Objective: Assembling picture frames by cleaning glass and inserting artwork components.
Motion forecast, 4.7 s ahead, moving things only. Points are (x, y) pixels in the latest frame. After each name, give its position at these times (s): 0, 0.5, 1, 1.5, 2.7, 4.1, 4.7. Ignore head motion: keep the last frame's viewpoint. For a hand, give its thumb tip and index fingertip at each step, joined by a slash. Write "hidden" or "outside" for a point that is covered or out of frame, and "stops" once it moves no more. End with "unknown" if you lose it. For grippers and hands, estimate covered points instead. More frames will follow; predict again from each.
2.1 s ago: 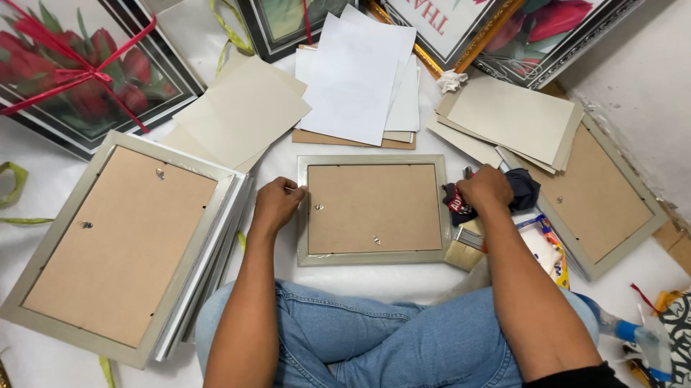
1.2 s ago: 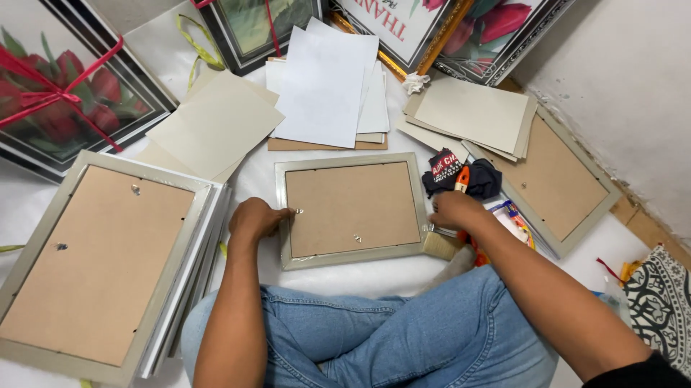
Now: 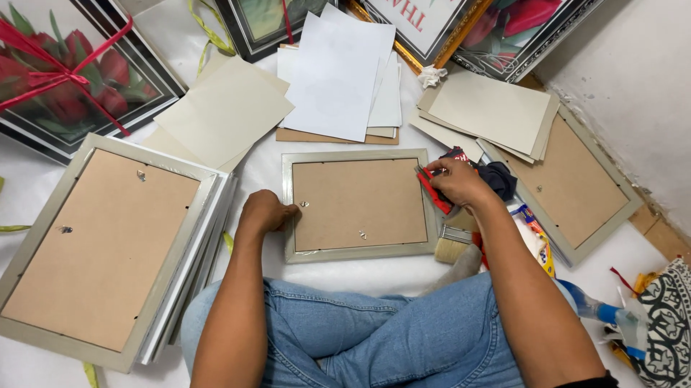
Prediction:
red utility knife: (434, 190) (426, 169) (423, 189) (450, 270) (277, 209) (432, 249) (466, 270)
left hand: (292, 208)/(280, 224) (292, 210)/(281, 226) (294, 213)/(281, 221) (295, 208)/(281, 218) (284, 201)/(279, 200) (293, 225)/(281, 208) (294, 225)/(279, 206)
right hand: (435, 183)/(430, 170) (432, 183)/(428, 163) (421, 187)/(421, 160) (439, 247)/(430, 221) (291, 198)/(289, 176) (348, 244)/(325, 250) (440, 246)/(411, 242)

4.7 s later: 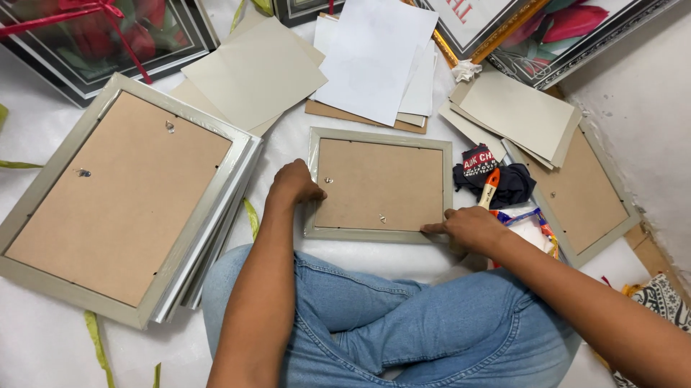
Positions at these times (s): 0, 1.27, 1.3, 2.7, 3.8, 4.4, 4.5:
paintbrush with orange-tipped handle: (486, 196) (491, 222) (493, 221) (487, 210) (350, 129) (481, 159) (489, 161)
red utility knife: (492, 259) hidden hidden (547, 211) stops
left hand: (318, 198)/(303, 178) (321, 192)/(305, 184) (320, 192)/(305, 183) (321, 193)/(304, 185) (313, 176)/(301, 187) (328, 187)/(304, 189) (326, 188)/(305, 190)
right hand: (455, 237)/(426, 230) (480, 206)/(506, 206) (481, 205)/(508, 206) (487, 213)/(486, 204) (353, 124)/(352, 128) (482, 156)/(481, 153) (485, 160)/(481, 154)

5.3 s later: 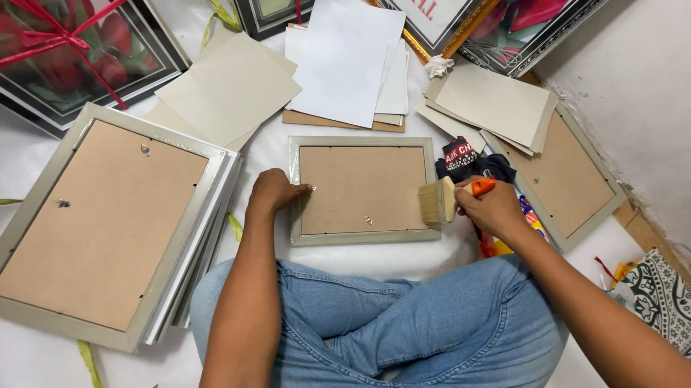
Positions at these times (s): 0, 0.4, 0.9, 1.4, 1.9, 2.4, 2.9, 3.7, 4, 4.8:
paintbrush with orange-tipped handle: (449, 198) (349, 193) (445, 186) (333, 161) (455, 168) (438, 190) (378, 206) (416, 183) (341, 155) (407, 174)
right hand: (458, 196)/(456, 191) (357, 193)/(352, 184) (459, 183)/(456, 179) (340, 159)/(336, 154) (472, 160)/(468, 163) (442, 195)/(440, 185) (371, 217)/(375, 211) (423, 176)/(424, 179) (349, 154)/(345, 146) (417, 172)/(410, 166)

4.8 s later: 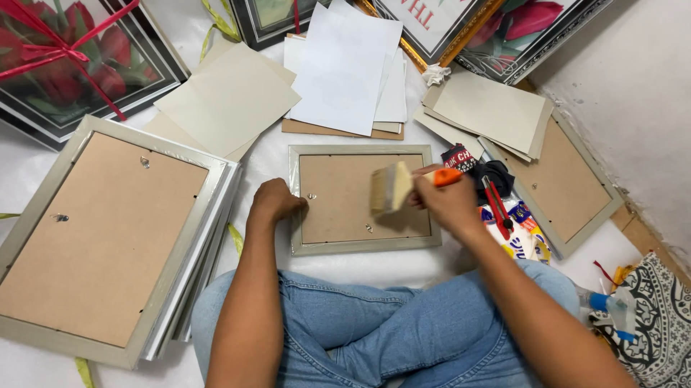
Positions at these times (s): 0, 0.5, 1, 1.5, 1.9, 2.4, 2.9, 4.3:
paintbrush with orange-tipped handle: (404, 185) (421, 214) (348, 198) (454, 190) (328, 163) (450, 170) (353, 217) (547, 206)
right hand: (414, 183)/(407, 177) (430, 215)/(425, 207) (355, 201)/(352, 188) (461, 187)/(466, 189) (336, 164)/(332, 155) (464, 163)/(459, 163) (366, 217)/(359, 207) (478, 180)/(482, 151)

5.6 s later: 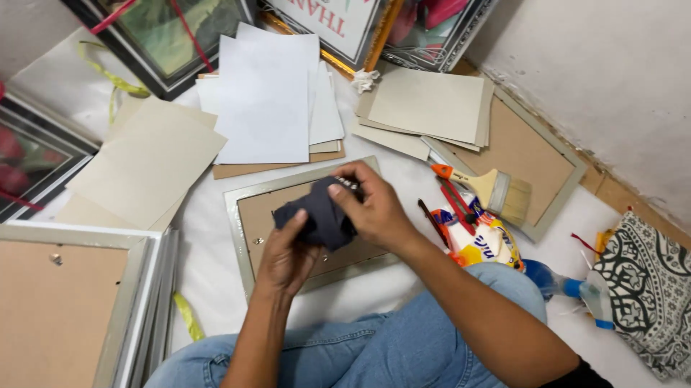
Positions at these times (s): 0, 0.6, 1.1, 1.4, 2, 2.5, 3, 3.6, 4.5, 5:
dark cloth with red and white print: (320, 213) (315, 220) (435, 179) (436, 185) (337, 225) (292, 292) (383, 280) (381, 277) (381, 277) (390, 274)
left hand: (300, 216)/(310, 202) (293, 194)/(296, 223) (296, 198)/(290, 198) (277, 202)/(267, 196) (257, 252)/(235, 240) (259, 248)/(235, 236) (246, 246)/(217, 235) (254, 236)/(226, 227) (257, 240)/(229, 231) (260, 240)/(230, 230)
right hand: (330, 188)/(330, 172) (332, 222)/(315, 201) (457, 163)/(440, 154) (434, 165)/(441, 160) (323, 254)/(319, 234) (296, 309)/(284, 299) (329, 307)/(327, 261) (541, 340)/(572, 326) (555, 326)/(558, 359) (355, 293)/(350, 243)

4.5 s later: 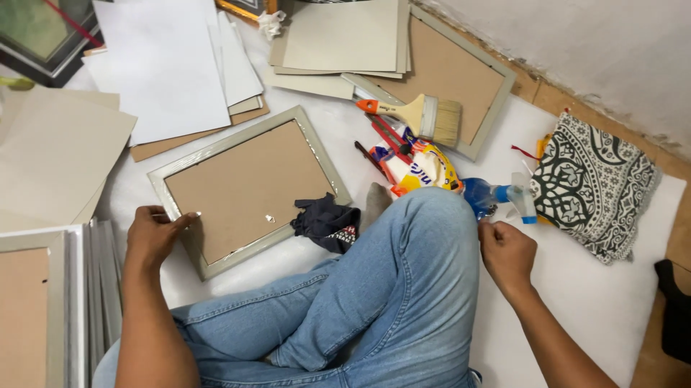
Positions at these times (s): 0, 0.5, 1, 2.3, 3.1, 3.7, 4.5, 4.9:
dark cloth with red and white print: (326, 223) (335, 217) (272, 211) (264, 158) (338, 122) stops
red utility knife: (389, 134) (389, 134) (389, 134) (389, 134) (388, 131) (391, 114) (271, 130) (267, 130)
left hand: (192, 217)/(161, 216) (195, 216)/(162, 214) (198, 215)/(163, 215) (194, 218)/(167, 215) (195, 219)/(167, 216) (186, 216)/(168, 214) (198, 176)/(184, 158) (192, 171)/(187, 162)
right hand: (486, 223)/(492, 250) (304, 243)/(288, 196) (277, 231)/(264, 203) (284, 174)/(283, 174) (394, 134)/(402, 135) (410, 130)/(414, 120) (276, 139)/(271, 124) (272, 138)/(266, 124)

